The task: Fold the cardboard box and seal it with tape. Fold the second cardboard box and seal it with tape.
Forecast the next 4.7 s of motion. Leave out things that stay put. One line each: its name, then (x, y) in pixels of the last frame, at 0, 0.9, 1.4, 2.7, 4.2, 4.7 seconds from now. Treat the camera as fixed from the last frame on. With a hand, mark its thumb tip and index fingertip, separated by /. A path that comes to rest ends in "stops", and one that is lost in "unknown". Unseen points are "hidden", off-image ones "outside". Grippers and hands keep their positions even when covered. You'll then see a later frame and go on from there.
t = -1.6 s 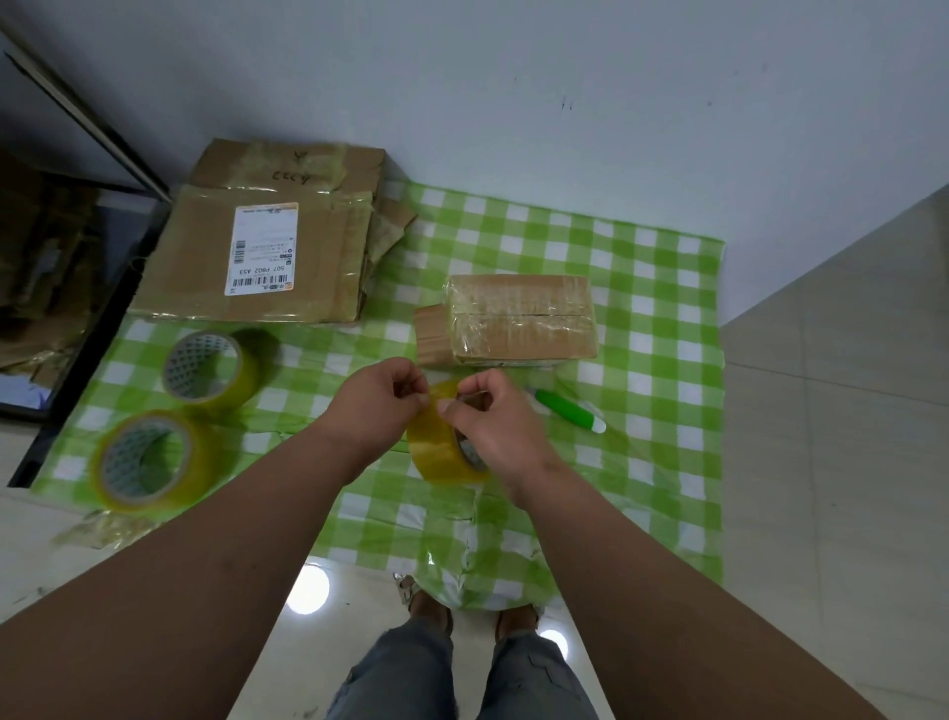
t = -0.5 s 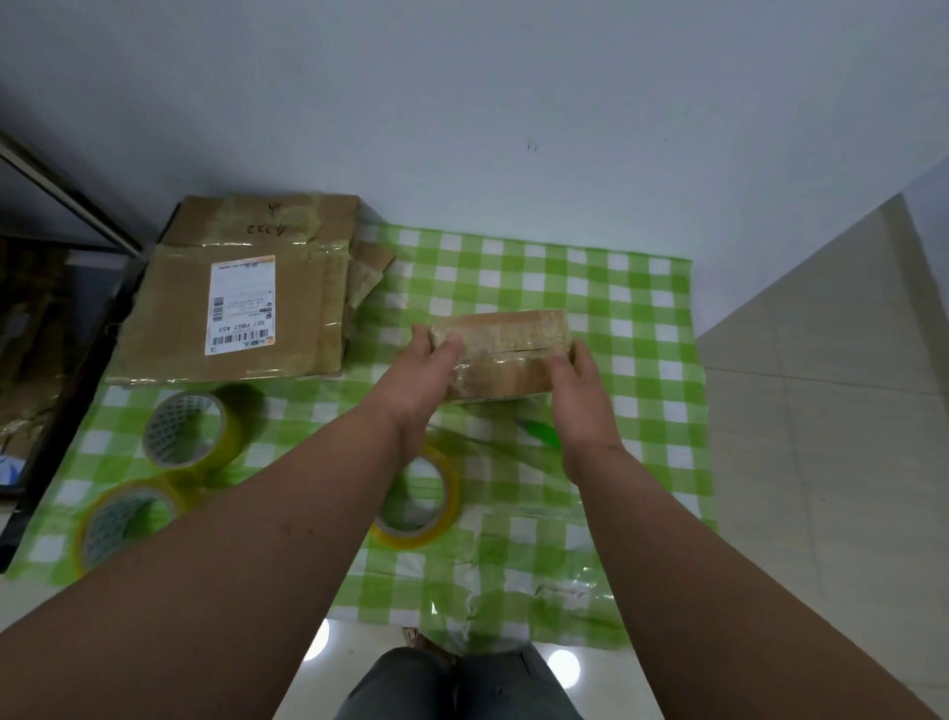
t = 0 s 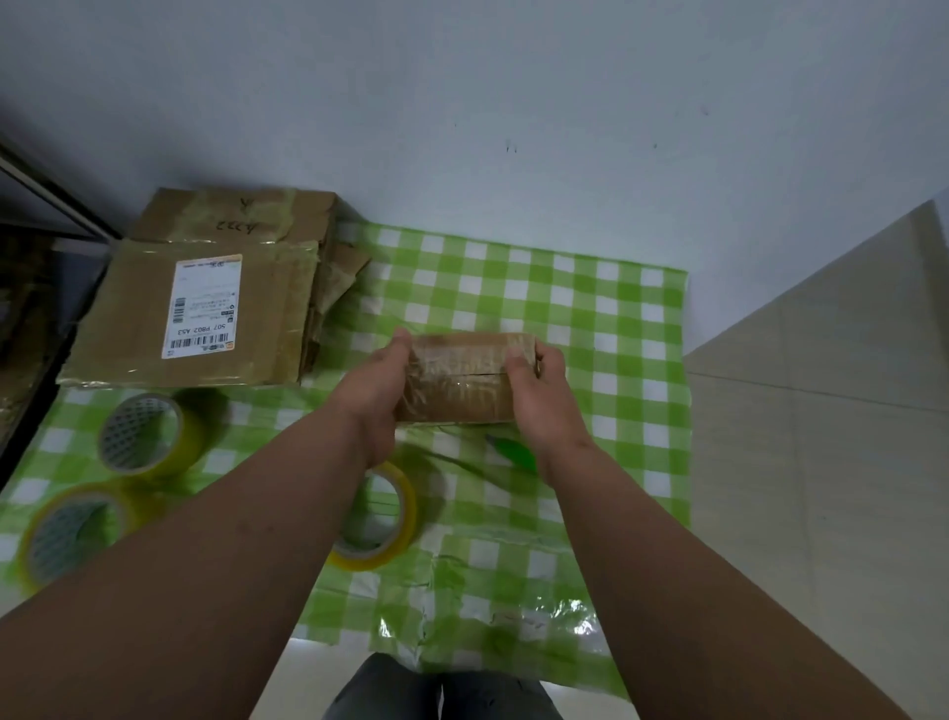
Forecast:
small narrow cardboard box: (466, 379) (451, 337) (441, 256) (398, 246) stops
larger cardboard box with white label: (205, 294) (205, 294) (205, 294) (192, 285) (14, 136) (146, 230)
left hand: (408, 331)/(425, 354) (369, 354)/(378, 299) (403, 275)/(407, 251) (275, 295)/(257, 242) outside outside
right hand: (514, 342)/(524, 338) (515, 342)/(534, 322) (446, 296)/(502, 266) (354, 327)/(362, 336) (256, 336)/(272, 311) (440, 328)/(466, 295)

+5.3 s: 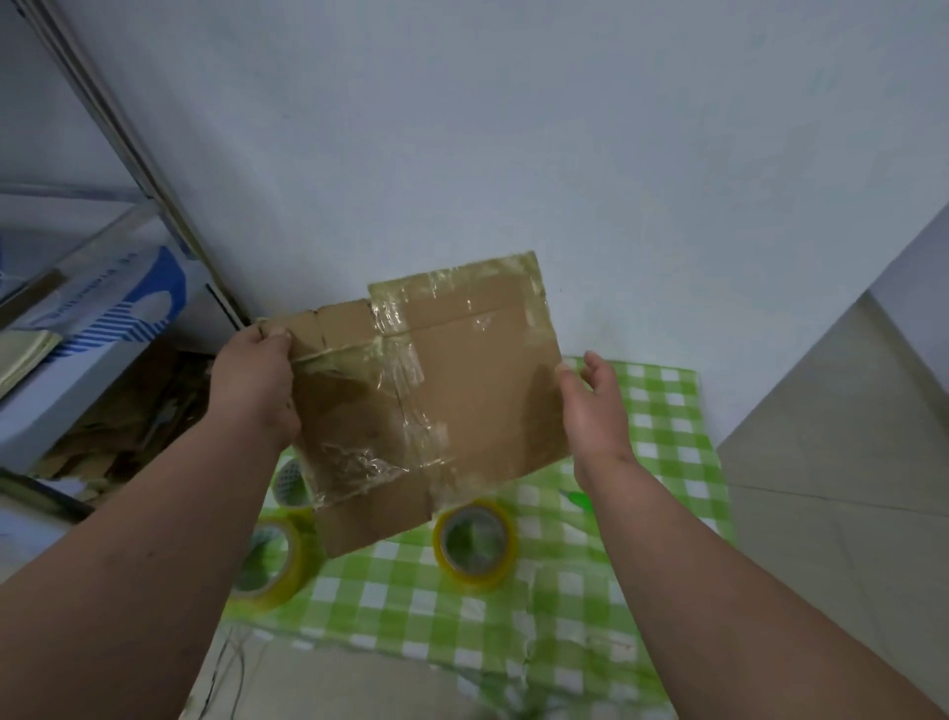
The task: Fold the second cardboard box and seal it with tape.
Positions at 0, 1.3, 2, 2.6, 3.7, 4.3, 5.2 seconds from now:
larger cardboard box with white label: (420, 401) (423, 449) (495, 371) (491, 372) (491, 400) (494, 403) (483, 408)
left hand: (286, 337)/(292, 330) (338, 372)/(365, 399) (414, 311)/(418, 384) (406, 323)/(431, 365) (413, 357)/(439, 386) (439, 384)/(416, 381) (429, 401)/(426, 382)
right hand: (562, 363)/(586, 348) (535, 439)/(523, 449) (592, 350)/(565, 354) (570, 333)/(557, 352) (549, 371)/(540, 383) (534, 408)/(551, 374) (530, 383)/(538, 383)

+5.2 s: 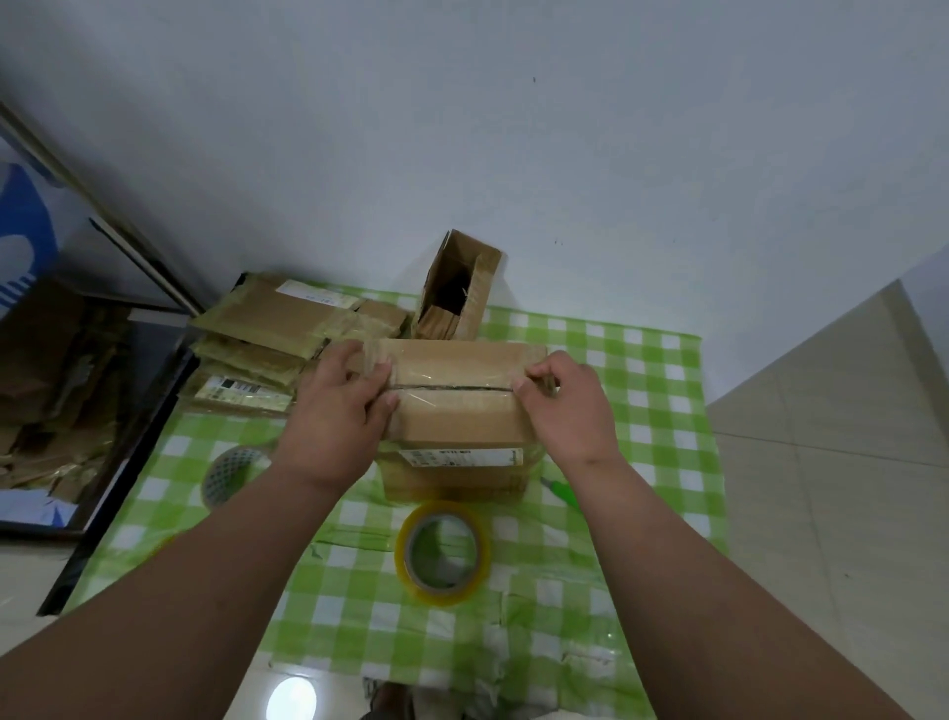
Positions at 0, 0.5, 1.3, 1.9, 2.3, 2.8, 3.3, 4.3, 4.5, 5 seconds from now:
larger cardboard box with white label: (455, 417) (456, 416) (462, 440) (442, 450) (442, 450) (442, 450) (442, 450) (442, 450) (442, 450) (450, 423)
yellow tape roll: (443, 552) (443, 552) (443, 552) (446, 546) (422, 555) (401, 526) (432, 425) (580, 356) (581, 358) (580, 367)
left hand: (388, 398)/(384, 369) (427, 428)/(399, 367) (409, 443)/(396, 380) (350, 541)/(351, 501) (357, 552)/(369, 495) (336, 490)/(335, 505) (299, 377)/(311, 392) (346, 321)/(352, 332) (349, 313)/(358, 323) (351, 336)/(352, 347)
right hand: (516, 376)/(525, 375) (519, 393)/(524, 372) (562, 457)/(568, 445) (439, 625)/(436, 575) (426, 589)/(421, 580) (409, 562)/(398, 556) (414, 446)/(437, 459) (579, 317)/(584, 329) (578, 315)/(586, 328) (557, 304)/(576, 323)

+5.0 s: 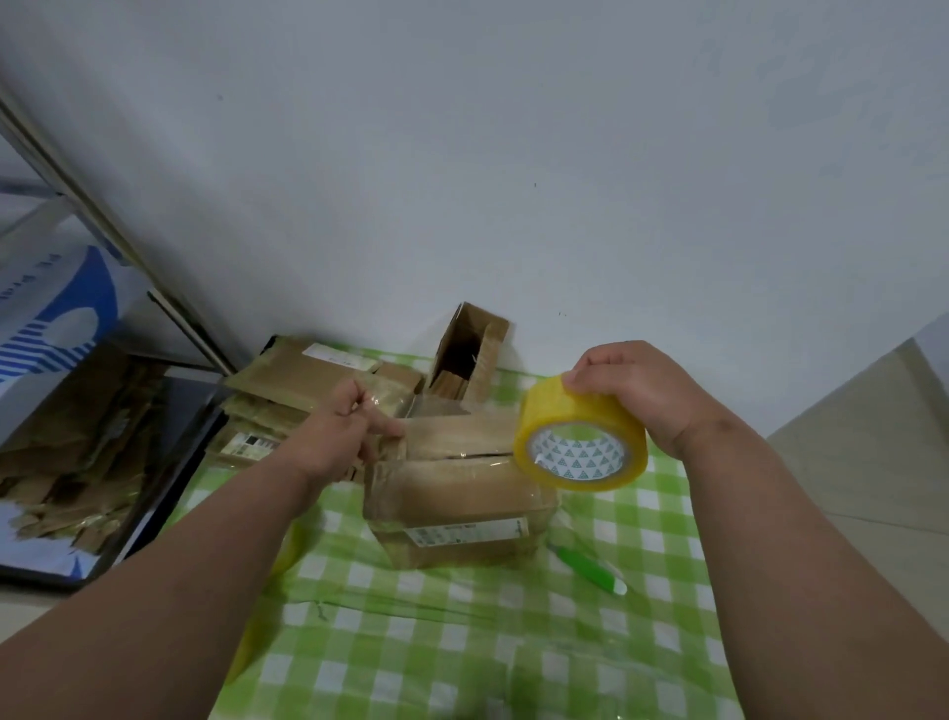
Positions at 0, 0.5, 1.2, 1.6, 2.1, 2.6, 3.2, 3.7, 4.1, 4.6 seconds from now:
larger cardboard box with white label: (457, 487) (458, 491) (460, 496) (460, 496) (462, 494) (477, 498) (478, 493) (488, 493) (487, 492) (470, 495)
yellow tape roll: (580, 435) (565, 441) (536, 437) (540, 435) (544, 436) (548, 442) (584, 446) (655, 471) (605, 490) (596, 512)
left hand: (368, 403)/(369, 413) (358, 427)/(363, 441) (338, 447)/(346, 456) (359, 464)/(359, 467) (377, 448)/(383, 471) (442, 458)/(427, 410) (489, 525)/(425, 414) (486, 523)/(447, 417) (480, 504)/(466, 431) (416, 454)/(408, 449)
right hand: (554, 380)/(573, 396) (519, 391)/(545, 410) (557, 401)/(551, 403) (563, 403)/(556, 400) (567, 404)/(547, 411) (571, 407)/(546, 416) (603, 393)/(579, 408) (632, 416)/(661, 447) (580, 439)/(583, 454) (538, 465)/(556, 467)

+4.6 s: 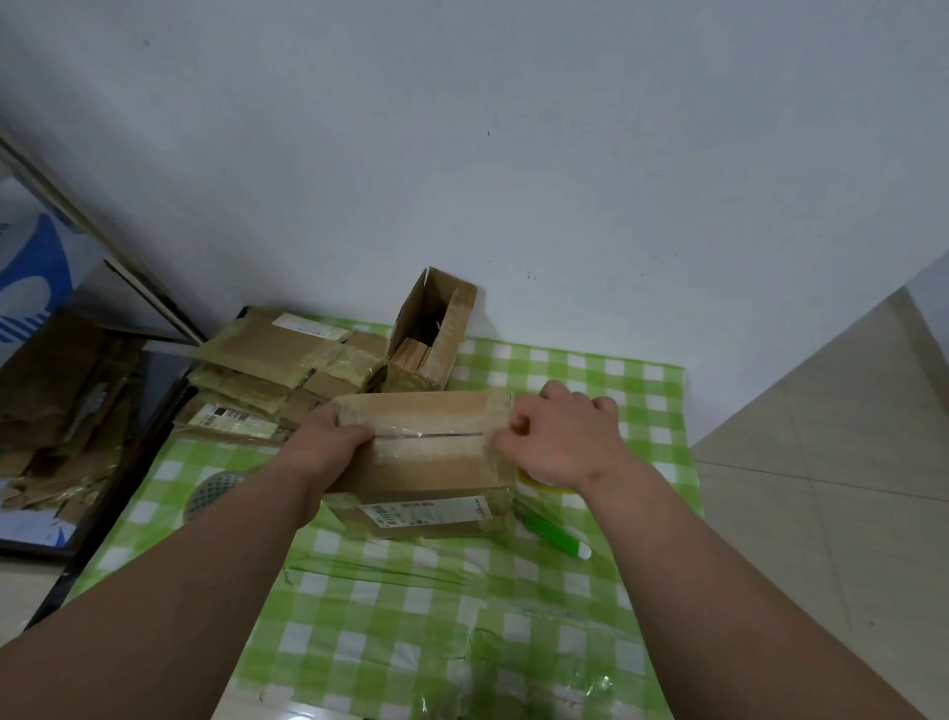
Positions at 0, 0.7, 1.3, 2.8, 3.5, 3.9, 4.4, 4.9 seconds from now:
larger cardboard box with white label: (424, 460) (423, 461) (421, 461) (398, 482) (401, 489) (403, 485) stops
yellow tape roll: (546, 475) (539, 479) (534, 482) (442, 642) (459, 664) (455, 642) (446, 638) (446, 638)
green utility knife: (555, 534) (555, 534) (555, 534) (555, 534) (555, 534) (555, 534) (536, 532) (545, 567)
left hand: (372, 421)/(365, 416) (368, 409)/(366, 410) (342, 407)/(337, 407) (426, 561)/(411, 454) (415, 550)/(400, 455) (430, 580)/(415, 485) (422, 575)/(403, 490) (421, 591)/(382, 509)
right hand: (491, 429)/(513, 432) (494, 407)/(507, 439) (493, 413)/(510, 392) (455, 602)/(486, 529) (439, 614)/(451, 637) (451, 612)/(451, 627) (547, 557)/(536, 530) (557, 581)/(550, 567)

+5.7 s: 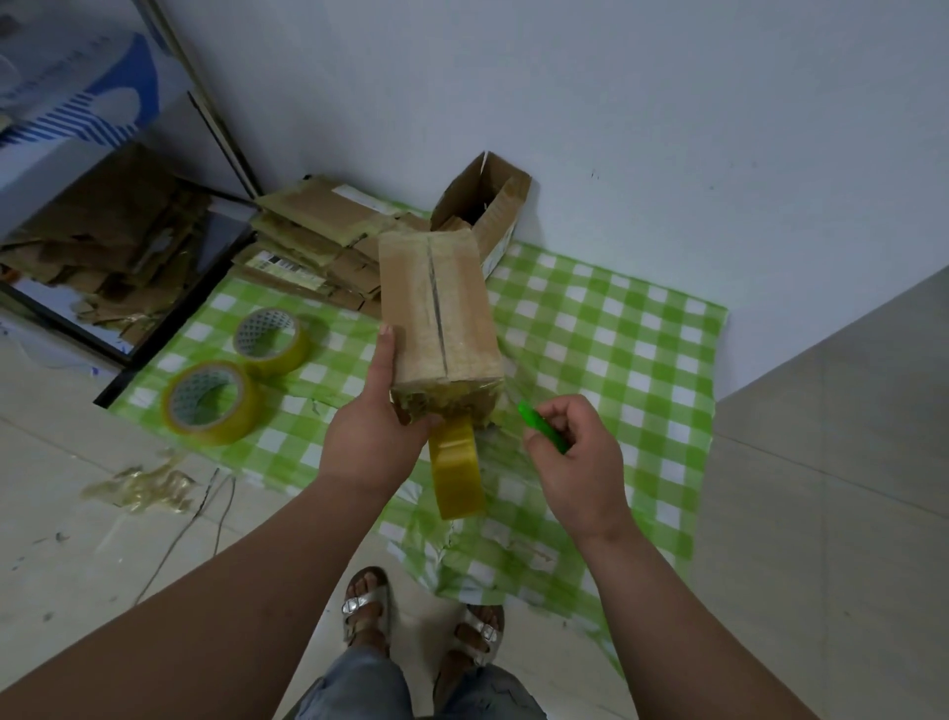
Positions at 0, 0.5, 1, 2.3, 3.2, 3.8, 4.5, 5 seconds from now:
yellow tape roll: (457, 468) (457, 472) (455, 474) (430, 464) (428, 455) (446, 452) (530, 455) (546, 409)
green utility knife: (544, 428) (486, 428) (472, 425) hidden hidden hidden (562, 521) (562, 521)
left hand: (437, 412)/(380, 322) (446, 442)/(412, 412) (439, 433)/(435, 433) (423, 441)/(419, 441) (416, 419)/(410, 422) (410, 390)/(408, 405) (382, 340)/(371, 309) (363, 336)/(361, 323)
right hand: (521, 432)/(533, 421) (474, 429)/(472, 416) (461, 424)/(461, 409) (459, 383)/(502, 314) (507, 426)/(518, 401) (435, 463)/(438, 471) (542, 431)/(555, 448) (554, 406)/(549, 396)

